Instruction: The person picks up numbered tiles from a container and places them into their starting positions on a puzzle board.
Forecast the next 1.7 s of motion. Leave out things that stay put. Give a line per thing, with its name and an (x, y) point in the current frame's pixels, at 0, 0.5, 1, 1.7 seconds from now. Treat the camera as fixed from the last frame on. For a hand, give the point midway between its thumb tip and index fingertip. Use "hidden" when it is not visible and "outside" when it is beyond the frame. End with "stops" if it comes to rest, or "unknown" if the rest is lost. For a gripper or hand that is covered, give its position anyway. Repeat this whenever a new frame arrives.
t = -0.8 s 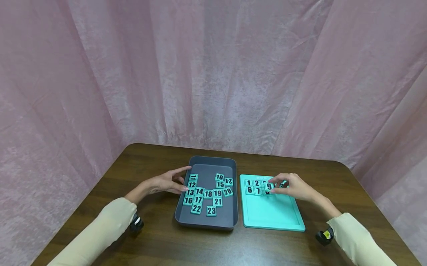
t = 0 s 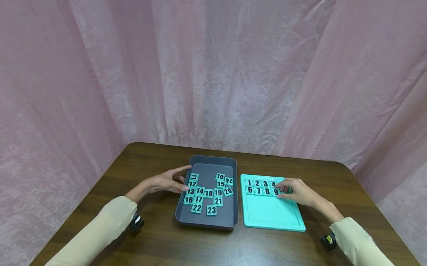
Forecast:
right hand: (273, 191) (270, 190) (256, 191) (227, 170)

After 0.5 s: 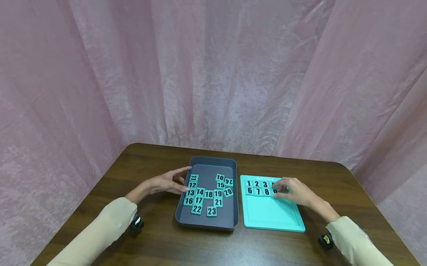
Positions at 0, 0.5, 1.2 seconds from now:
right hand: (270, 191) (256, 192) (227, 171)

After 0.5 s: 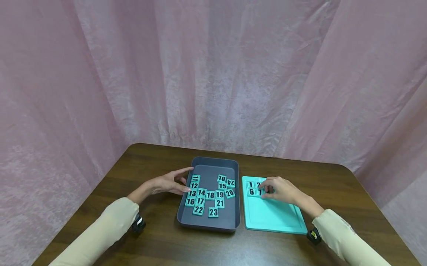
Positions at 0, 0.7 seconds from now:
right hand: (258, 193) (229, 172)

